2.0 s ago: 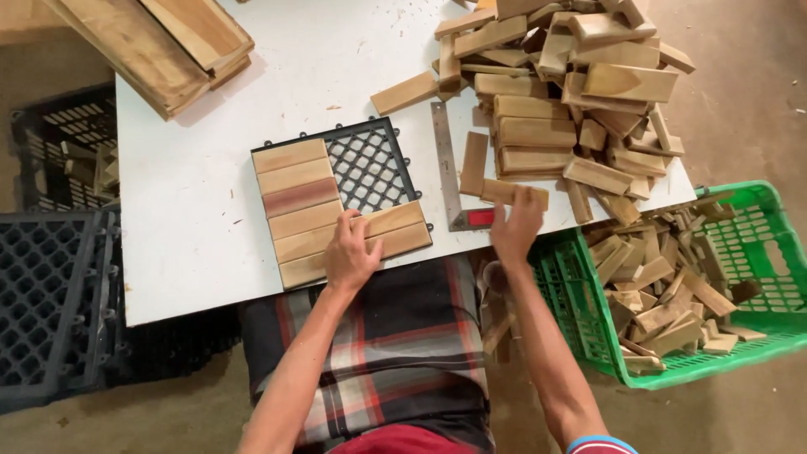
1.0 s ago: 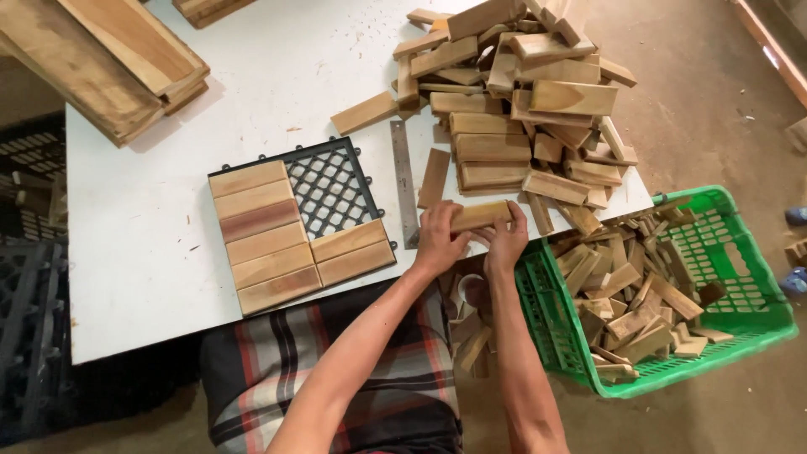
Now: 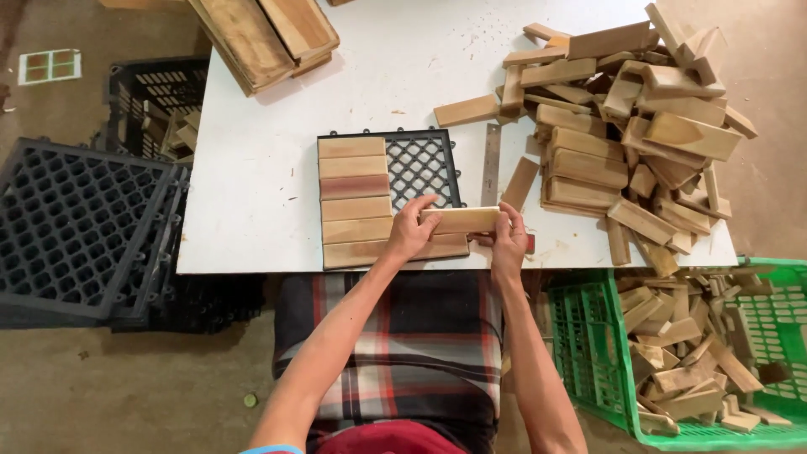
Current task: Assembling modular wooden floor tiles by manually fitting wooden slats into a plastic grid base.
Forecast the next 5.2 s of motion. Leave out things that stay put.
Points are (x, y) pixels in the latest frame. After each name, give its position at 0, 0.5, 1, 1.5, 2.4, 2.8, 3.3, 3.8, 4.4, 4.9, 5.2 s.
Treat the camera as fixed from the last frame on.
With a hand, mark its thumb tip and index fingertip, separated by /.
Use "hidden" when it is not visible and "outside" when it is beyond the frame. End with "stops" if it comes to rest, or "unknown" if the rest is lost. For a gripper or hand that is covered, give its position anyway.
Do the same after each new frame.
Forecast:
light tan wooden slat: (460, 221) (432, 204) (426, 201) stops
pale wooden slat: hidden hidden hidden hidden hidden (583, 196) (567, 198) (564, 213) (499, 239) (467, 231) (428, 241)
left hand: (439, 214)/(436, 197) (410, 214)/(407, 193) (409, 212)/(396, 194) (391, 208)/(391, 201) (403, 218)/(395, 211) (521, 237)/(530, 208) (543, 217)/(532, 186) (545, 223)/(531, 197) (485, 226)/(480, 222) (437, 213)/(438, 213) (391, 203)/(401, 218)
right hand: (505, 215)/(504, 204) (447, 205)/(466, 188) (452, 202)/(461, 190) (451, 205)/(461, 194) (532, 208)/(542, 200) (592, 197)/(612, 223) (574, 204)/(597, 211) (585, 223)/(598, 215) (539, 221)/(531, 225) (506, 214)/(490, 220) (463, 234)/(455, 239)

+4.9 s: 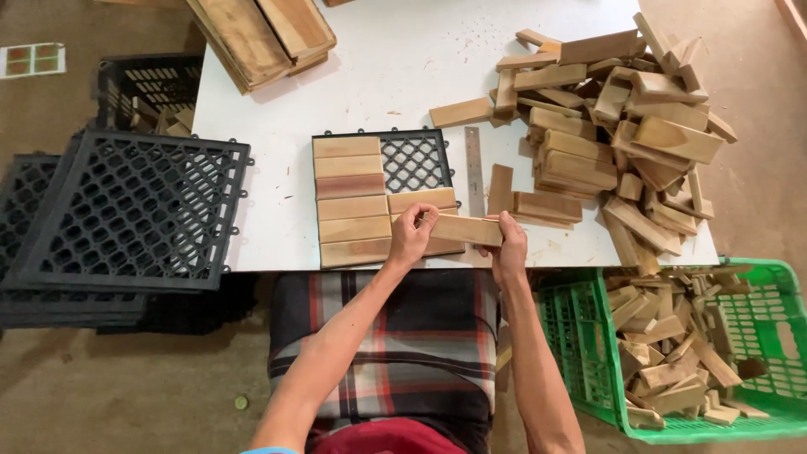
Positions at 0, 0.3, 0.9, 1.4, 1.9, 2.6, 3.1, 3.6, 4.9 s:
pale wooden slat: (465, 230) (428, 239) (337, 235) hidden hidden hidden hidden hidden hidden
reddish-brown wooden slat: (547, 206) (547, 206) (547, 206) (547, 206) (527, 199) (532, 226) (438, 227) (432, 221) (414, 135)
left hand: (437, 211)/(438, 211) (392, 201)/(402, 216) (342, 235)/(331, 235) (239, 168)/(238, 173) (476, 231)/(474, 220) (509, 235)/(498, 216) (433, 219)/(442, 234) (398, 209)/(398, 214) (394, 151)/(387, 134)
right hand: (504, 212)/(488, 218) (462, 231)/(454, 237) (352, 246)/(352, 247) (226, 160)/(234, 154) (500, 214)/(507, 205) (561, 221)/(569, 214) (446, 238)/(445, 210) (455, 238)/(453, 217) (425, 152)/(437, 127)

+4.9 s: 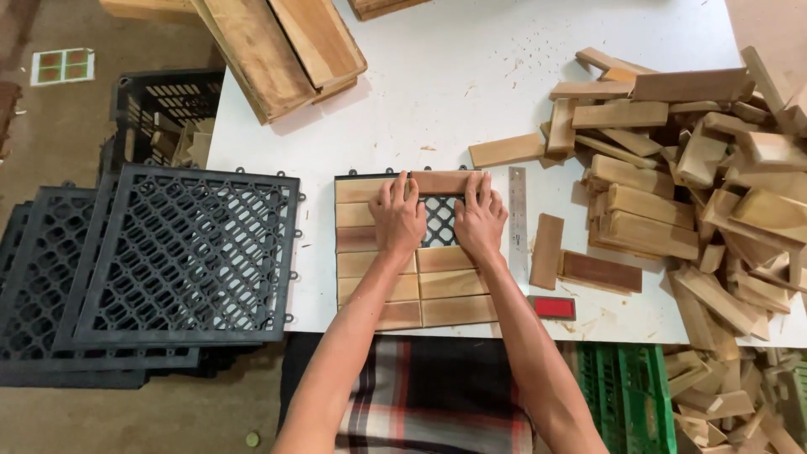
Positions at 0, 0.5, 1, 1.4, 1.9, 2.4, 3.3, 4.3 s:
dark red wooden slat: (601, 271) (601, 271) (601, 271) (601, 271) (596, 275) (586, 272) (497, 262) (446, 205)
left hand: (421, 204)/(414, 184) (421, 209)/(415, 184) (413, 206)/(414, 185) (415, 209)/(414, 187) (510, 260)/(523, 245) (563, 292)/(549, 259) (460, 269)/(468, 263) (421, 222)/(414, 206)
right hand: (457, 202)/(472, 174) (461, 205)/(482, 179) (467, 203)/(484, 180) (479, 204)/(495, 178) (607, 281)/(644, 283) (615, 284)/(626, 277) (552, 244)/(535, 250) (463, 216)/(485, 195)

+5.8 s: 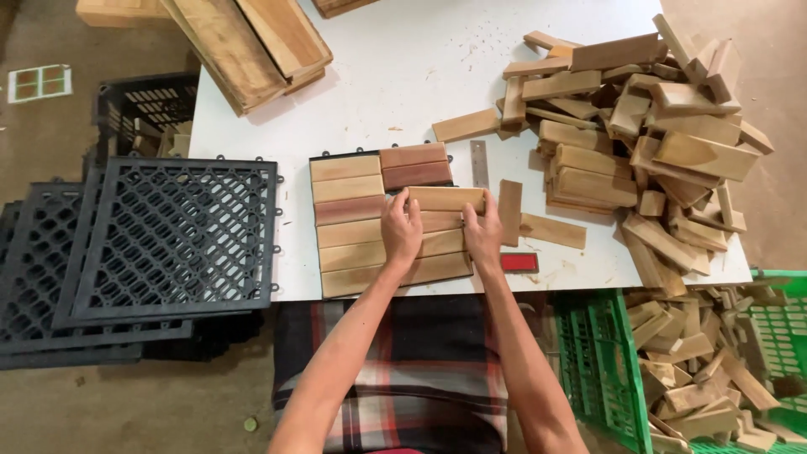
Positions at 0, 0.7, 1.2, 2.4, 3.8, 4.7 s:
honey-coloured wooden slat: (446, 199) (420, 197) stops
yellowish wooden slat: (552, 231) (552, 231) (552, 231) (552, 231) (545, 227) (416, 310)
left hand: (413, 203)/(410, 191) (409, 223)/(398, 197) (412, 222)/(401, 201) (384, 206)/(376, 185) (412, 220)/(411, 203) (397, 326)/(417, 337)
right hand: (465, 205)/(485, 188) (428, 210)/(445, 187) (443, 208)/(446, 193) (398, 209)/(408, 183) (558, 239)/(566, 232) (454, 261)/(439, 265)

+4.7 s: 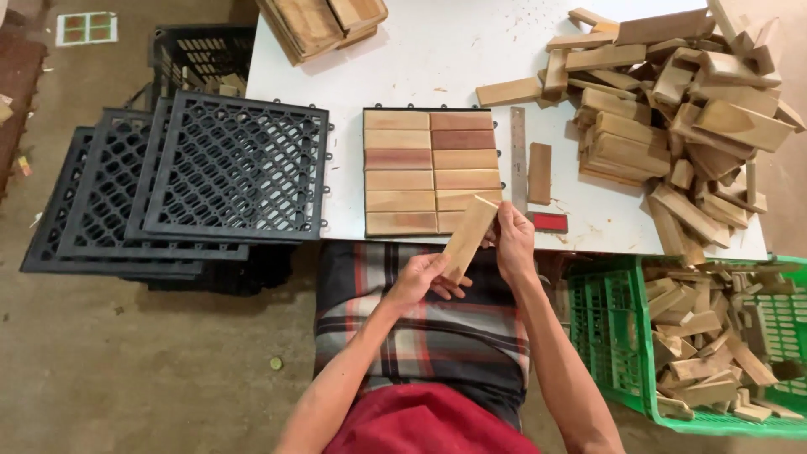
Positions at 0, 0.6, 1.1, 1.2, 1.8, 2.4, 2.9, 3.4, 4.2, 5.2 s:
yellowish wooden slat: (469, 238) (438, 245) (409, 229) (410, 221) (485, 197) (578, 188) stops
tan wooden slat with dark patch: (401, 223) (401, 223) (401, 223) (401, 223) (401, 223) (401, 223) (401, 223) (405, 230) (406, 241) (433, 234)
golden wooden slat: (400, 201) (400, 201) (400, 201) (400, 201) (400, 201) (400, 201) (400, 201) (400, 201) (400, 201) (383, 215)
left hand: (449, 253)/(464, 266) (450, 272)/(457, 292) (435, 242)/(425, 242) (433, 236)/(424, 237) (388, 200)/(392, 204) (401, 205)/(395, 190) (408, 236)/(386, 198) (412, 244)/(389, 207) (390, 223)/(383, 210) (390, 240)/(366, 231)
right hand: (501, 203)/(486, 206) (454, 231)/(445, 228) (439, 238)/(437, 218) (433, 243)/(431, 216) (504, 212)/(510, 194) (436, 233)/(445, 202) (417, 237)/(424, 204) (424, 241)/(438, 211) (436, 252)/(430, 237) (435, 259)/(455, 248)

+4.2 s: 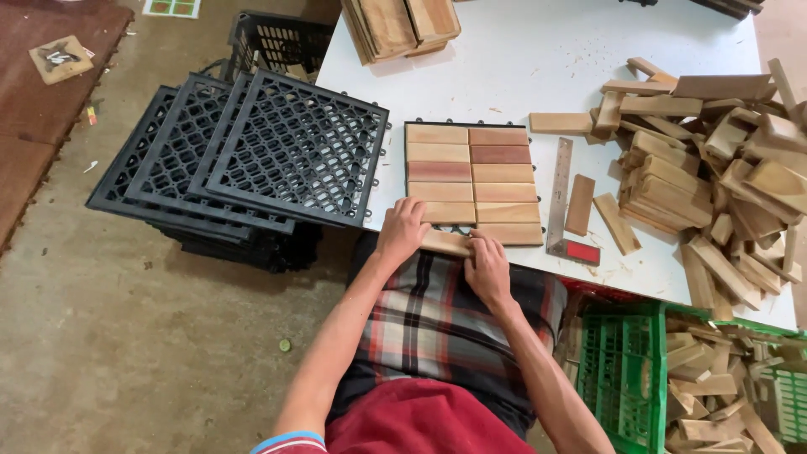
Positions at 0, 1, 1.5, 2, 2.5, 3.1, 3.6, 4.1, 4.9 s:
tan wooden slat with dark patch: (444, 242) (472, 238) (457, 236) (434, 229) (427, 216) (437, 224) (455, 197) (442, 195) (439, 200)
golden wooden slat: (445, 212) (431, 212) (436, 233) (417, 217) (410, 206) (421, 200) (442, 194) (423, 194) (418, 196)
pinkish-tan wooden slat: (441, 192) (441, 192) (441, 192) (439, 195) (436, 191) (458, 205) stops
left hand: (429, 225)/(425, 210) (434, 236)/(409, 225) (451, 249)/(425, 250) (434, 242)/(418, 231) (428, 227)/(412, 218) (433, 227)/(418, 216) (438, 219)/(429, 200) (435, 218)/(414, 208) (415, 207)/(408, 188)
right hand: (469, 258)/(467, 243) (468, 265)/(489, 258) (459, 250)/(470, 240) (445, 215)/(451, 193) (443, 211)/(457, 183) (443, 217)/(463, 201) (447, 215)/(458, 204) stops

